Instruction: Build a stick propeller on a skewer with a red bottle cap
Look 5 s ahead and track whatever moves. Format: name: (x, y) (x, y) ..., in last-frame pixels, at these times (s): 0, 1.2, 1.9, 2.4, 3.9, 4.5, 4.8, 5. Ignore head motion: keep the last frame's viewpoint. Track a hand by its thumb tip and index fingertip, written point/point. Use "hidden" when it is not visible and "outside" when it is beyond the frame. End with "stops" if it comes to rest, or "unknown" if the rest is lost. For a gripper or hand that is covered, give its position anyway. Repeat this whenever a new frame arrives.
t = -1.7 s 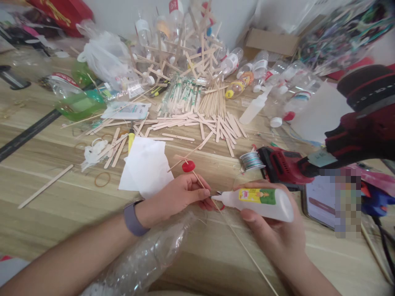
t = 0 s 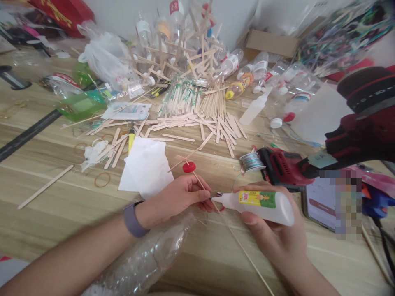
glue bottle with yellow-green label: (256, 204) (256, 202) (268, 197) (262, 209) (260, 195) (261, 186) (256, 188) (255, 189)
left hand: (220, 193)/(210, 195) (219, 194)/(210, 194) (220, 195)/(210, 195) (219, 194)/(209, 194) (216, 196)/(206, 191) stops
right hand: (239, 212)/(245, 190) (240, 209)/(246, 192) (250, 200)/(257, 185) (245, 221)/(251, 193) (244, 198)/(254, 183) (257, 189)/(248, 176) (250, 192)/(247, 177) (248, 193)/(246, 178)

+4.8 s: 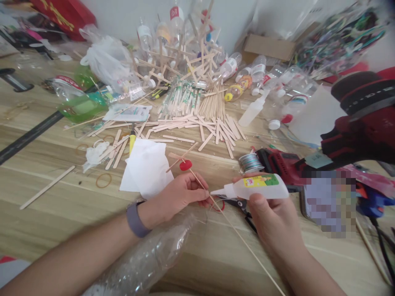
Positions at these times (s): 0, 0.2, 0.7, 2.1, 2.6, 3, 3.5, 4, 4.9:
glue bottle with yellow-green label: (255, 187) (254, 188) (255, 195) (254, 184) (264, 180) (260, 186) (261, 193) stops
left hand: (214, 194)/(205, 189) (215, 194)/(205, 189) (213, 196)/(207, 190) (216, 191)/(210, 190) (215, 192)/(209, 190) (216, 195)/(211, 194) stops
right hand: (248, 192)/(246, 177) (247, 193)/(245, 178) (242, 203)/(247, 183) (251, 187)/(244, 176) (260, 179)/(251, 175) (255, 189)/(249, 176) (252, 197)/(251, 182) (252, 199)/(251, 183) (251, 203)/(251, 185)

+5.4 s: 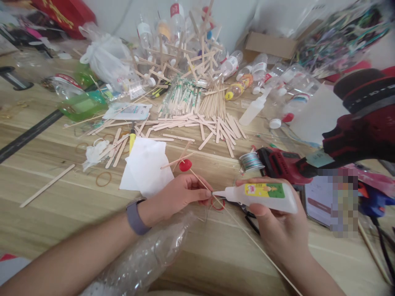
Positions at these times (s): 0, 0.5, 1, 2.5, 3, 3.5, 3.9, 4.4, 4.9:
glue bottle with yellow-green label: (260, 196) (265, 193) (261, 197) (261, 204) stops
right hand: (248, 201)/(249, 183) (256, 201)/(253, 182) (249, 205)/(252, 185) (240, 212)/(247, 191) (247, 217)/(251, 188) (245, 215)/(249, 190) (247, 215)/(251, 188) (248, 214)/(252, 187) (247, 218)/(250, 189)

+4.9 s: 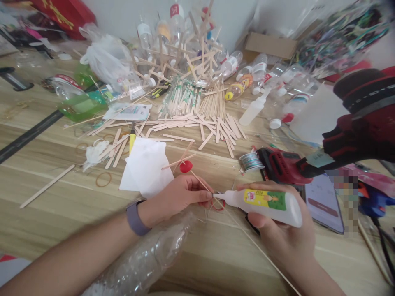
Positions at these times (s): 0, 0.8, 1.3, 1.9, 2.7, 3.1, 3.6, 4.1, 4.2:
glue bottle with yellow-green label: (262, 203) (264, 199) (263, 195) (263, 196) (263, 196) (262, 194) (260, 195) (260, 197) (260, 199)
right hand: (247, 219)/(250, 190) (247, 207)/(253, 185) (249, 205)/(254, 184) (249, 204)/(257, 184) (249, 206)/(254, 184) (251, 204)/(254, 183) (247, 204)/(250, 183) (243, 205)/(250, 186) (243, 208)/(249, 186)

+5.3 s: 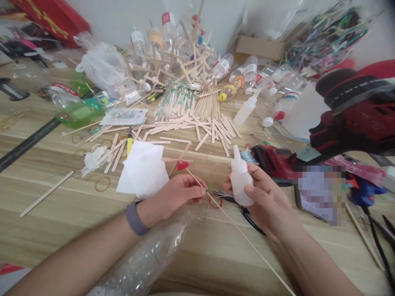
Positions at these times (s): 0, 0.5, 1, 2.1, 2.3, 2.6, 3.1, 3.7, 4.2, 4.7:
glue bottle with yellow-green label: (241, 178) (225, 169) stops
skewer with red cap and stick propeller: (216, 203) (217, 209) (217, 207) (216, 205) (216, 205) (217, 205) (217, 206) (215, 209) (215, 210) (216, 213)
left hand: (209, 191)/(204, 191) (211, 199)/(208, 197) (212, 197)/(209, 197) (214, 205)/(214, 203) (216, 205)/(215, 200) (215, 201)/(212, 205) (213, 200)/(211, 207) (213, 205)/(210, 209) (213, 205)/(204, 210) (214, 208)/(209, 212)
right hand: (245, 182)/(238, 170) (220, 176)/(221, 163) (233, 190)/(231, 192) (214, 200)/(220, 208) (216, 200)/(221, 209) (222, 202)/(221, 209) (217, 203)/(218, 211) (219, 209)/(218, 214) (218, 209)/(218, 216) (212, 208)/(220, 214)

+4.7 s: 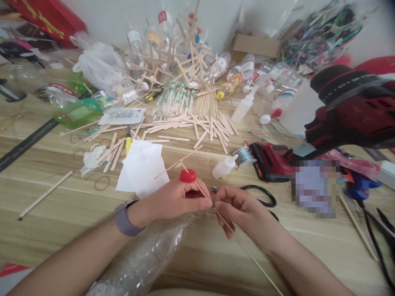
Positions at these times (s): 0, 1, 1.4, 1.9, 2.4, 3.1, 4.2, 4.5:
glue bottle with yellow-green label: (224, 168) (224, 168) (224, 168) (224, 168) (224, 168) (225, 167) (242, 181) (248, 186)
skewer with red cap and stick propeller: (215, 208) (215, 207) (217, 211) (221, 203) (218, 203) (218, 203) (215, 200) (216, 201)
left hand: (213, 203)/(208, 208) (213, 202)/(209, 207) (213, 207)/(209, 213) (219, 204)/(214, 201) (207, 203)/(213, 200) (208, 190)/(208, 192) (207, 191)/(206, 195) (208, 192)/(207, 196)
right hand: (211, 204)/(219, 209) (214, 203)/(218, 211) (212, 206)/(219, 210) (225, 202)/(224, 211) (221, 203)/(222, 211) (220, 177)/(230, 161) unknown

